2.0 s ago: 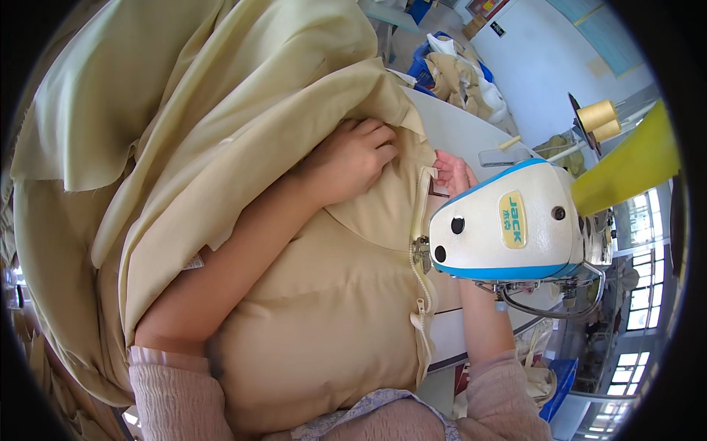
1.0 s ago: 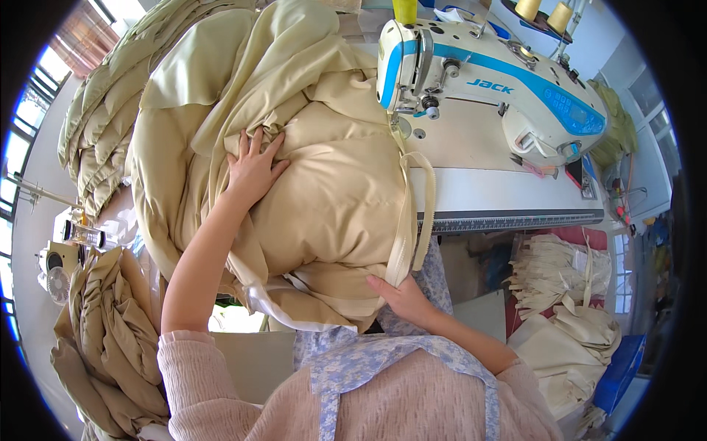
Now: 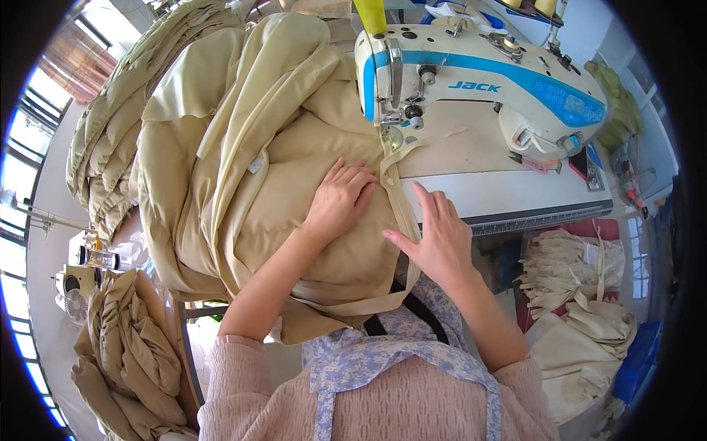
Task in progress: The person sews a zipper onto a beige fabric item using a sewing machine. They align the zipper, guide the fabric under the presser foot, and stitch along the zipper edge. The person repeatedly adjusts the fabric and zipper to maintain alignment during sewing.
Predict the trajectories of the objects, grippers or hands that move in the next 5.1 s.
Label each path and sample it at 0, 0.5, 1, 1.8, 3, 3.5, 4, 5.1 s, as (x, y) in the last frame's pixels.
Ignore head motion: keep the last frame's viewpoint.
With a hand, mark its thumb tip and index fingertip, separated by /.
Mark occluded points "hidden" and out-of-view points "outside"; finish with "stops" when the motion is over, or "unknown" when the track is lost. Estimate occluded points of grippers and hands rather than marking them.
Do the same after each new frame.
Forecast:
beige padded jacket: (271, 176) (273, 171) (276, 166) (278, 164) (275, 163) (274, 164) (277, 160) (297, 158)
long cream zipper: (409, 248) (411, 258) (422, 257) (409, 238) (396, 190) (395, 189) (396, 188) (384, 210)
left hand: (367, 190)/(372, 178) (389, 188)/(384, 169) (388, 181)/(386, 176) (385, 187)/(381, 183) (376, 149)/(371, 147) (374, 148)/(368, 146) (358, 134)/(357, 116) (375, 176)/(382, 158)
right hand: (387, 227)/(412, 201) (402, 213)/(411, 188) (409, 202)/(412, 183) (409, 139)/(423, 128) (405, 226)/(400, 191) (404, 225)/(401, 194) (399, 239)/(403, 203) (395, 243)/(396, 242)

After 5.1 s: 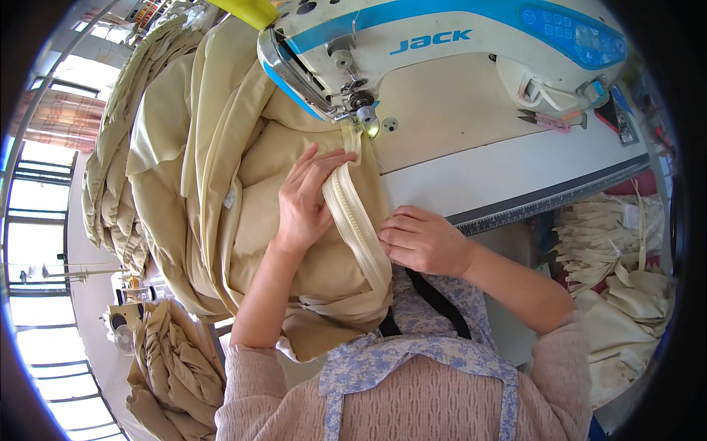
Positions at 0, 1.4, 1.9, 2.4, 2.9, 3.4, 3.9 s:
long cream zipper: (356, 226) (337, 235) (390, 239) (385, 210) (314, 221) (388, 224) (391, 185)
left hand: (346, 182)/(347, 160) (331, 174)/(337, 159) (376, 199)/(374, 185) (355, 161)/(357, 149) (342, 180)/(340, 162) (366, 203)/(372, 183) (361, 172)/(370, 157)
right hand: (388, 249)/(388, 248) (385, 278)/(374, 268) (388, 281)/(367, 267) (378, 252)/(367, 245) (387, 288)/(373, 279) (388, 289)/(378, 281) (377, 249)/(372, 240)

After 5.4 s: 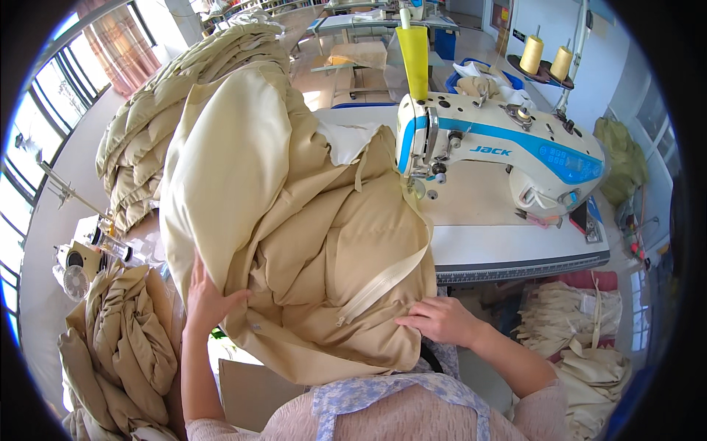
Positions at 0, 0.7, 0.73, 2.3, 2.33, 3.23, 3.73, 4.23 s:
beige padded jacket: (298, 226) (297, 225) (295, 226) (283, 223) (286, 220) (291, 223) (298, 221) (310, 213)
long cream zipper: (411, 262) (394, 269) (392, 270) (418, 239) (420, 244) (400, 265) (400, 256) (400, 265)
left hand: (237, 293)/(211, 254) (215, 247)/(210, 231) (214, 255)/(209, 241) (257, 279)/(264, 270) (257, 280)/(265, 269) (256, 302)/(261, 296) (387, 307)/(380, 304) (399, 237)/(414, 216)
right hand: (415, 327)/(399, 321) (389, 335)/(379, 328) (391, 334)/(381, 327) (405, 311)/(393, 306) (404, 311)/(392, 306) (388, 327)/(379, 324) (396, 319)/(389, 315) (393, 326)/(387, 322)

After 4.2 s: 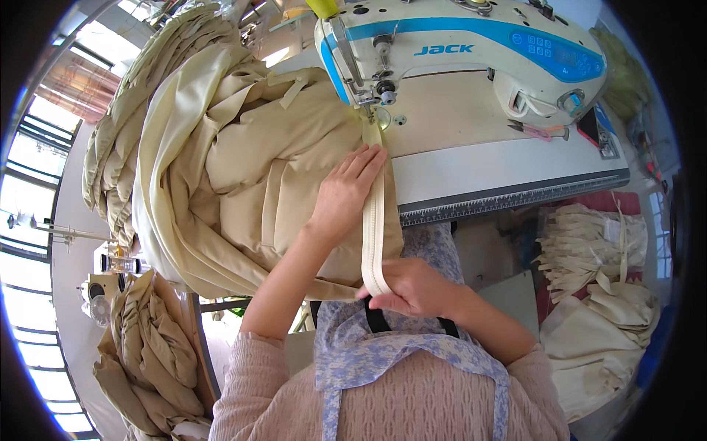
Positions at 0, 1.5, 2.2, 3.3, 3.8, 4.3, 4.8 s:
beige padded jacket: (260, 176) (264, 160) (263, 158) (269, 160) (268, 169) (286, 183) (275, 178)
long cream zipper: (374, 209) (381, 193) (382, 178) (378, 177) (386, 167) stops
left hand: (371, 177)/(381, 150) (386, 179)/(382, 168) (375, 158)/(377, 143) (380, 173)/(379, 160) (355, 165)/(360, 141) (242, 138)/(243, 125) (371, 236)/(396, 209)
right hand: (375, 282)/(372, 277) (401, 243)/(398, 238) (388, 234)/(377, 224) (388, 245)/(371, 234) (398, 294)/(378, 283) (366, 319)/(359, 318) (370, 319)/(364, 314)

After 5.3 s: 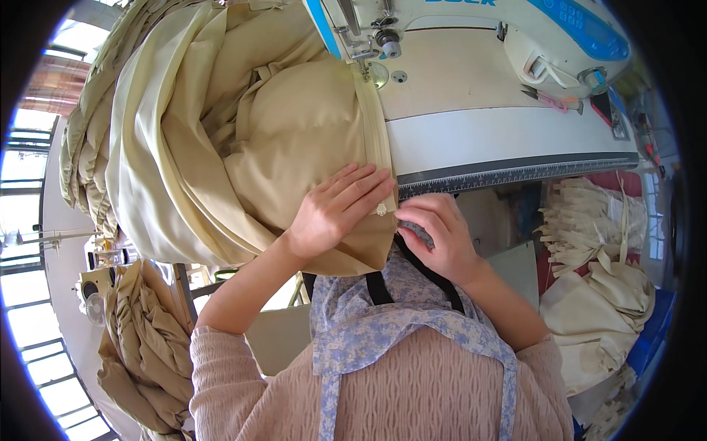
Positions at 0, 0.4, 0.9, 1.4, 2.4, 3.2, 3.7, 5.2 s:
beige padded jacket: (249, 143) (245, 130) (248, 127) (252, 124) (243, 120) (246, 129) (250, 122) (238, 132)
long cream zipper: (374, 132) (376, 126) (350, 134) (374, 128) (371, 112) (371, 109) (370, 103) (369, 101)
left hand: (367, 206)/(387, 181) (364, 198)/(383, 166) (346, 121)/(351, 101) (371, 182)/(384, 158) (371, 165)/(382, 138) (379, 177)/(386, 140) (371, 165)/(384, 140) (366, 158)/(383, 138)
right hand: (396, 236)/(393, 219) (393, 204)/(392, 196) (400, 201)/(381, 182) (402, 217)/(388, 203) (399, 190)/(396, 183) (407, 210)/(393, 196) (406, 210)/(394, 195) (400, 187)/(385, 178)

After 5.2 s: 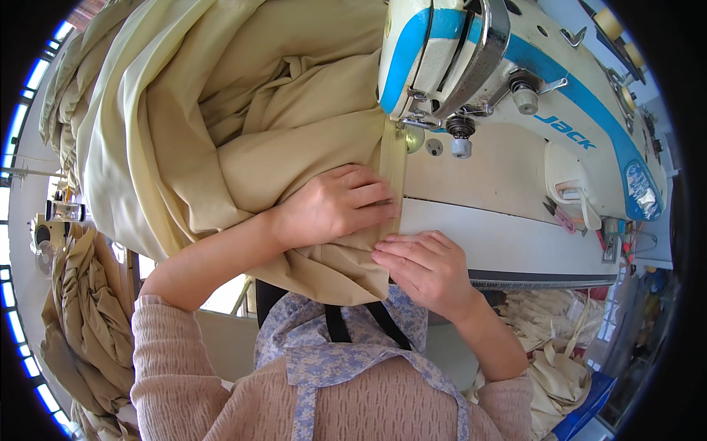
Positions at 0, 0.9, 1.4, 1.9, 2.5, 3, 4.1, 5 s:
beige padded jacket: (232, 143) (240, 123) (236, 111) (238, 105) (230, 110) (226, 113) (201, 142) (206, 144)
long cream zipper: (392, 160) (392, 146) (395, 140) (396, 142) (394, 138) (394, 135) (359, 187) (363, 199)
left hand: (366, 222)/(391, 209) (372, 185)/(388, 175) (375, 163)/(391, 154) (380, 149)/(387, 141) (375, 140)/(389, 133) (377, 142)/(387, 134) (321, 102)/(328, 79) (331, 164)/(337, 137)
right hand: (390, 265)/(379, 255) (388, 249)/(380, 238) (393, 224)/(383, 214) (393, 210)/(387, 200) (398, 200)/(384, 187) (394, 197)/(385, 188) (305, 331)/(305, 327) (358, 146)/(390, 141)

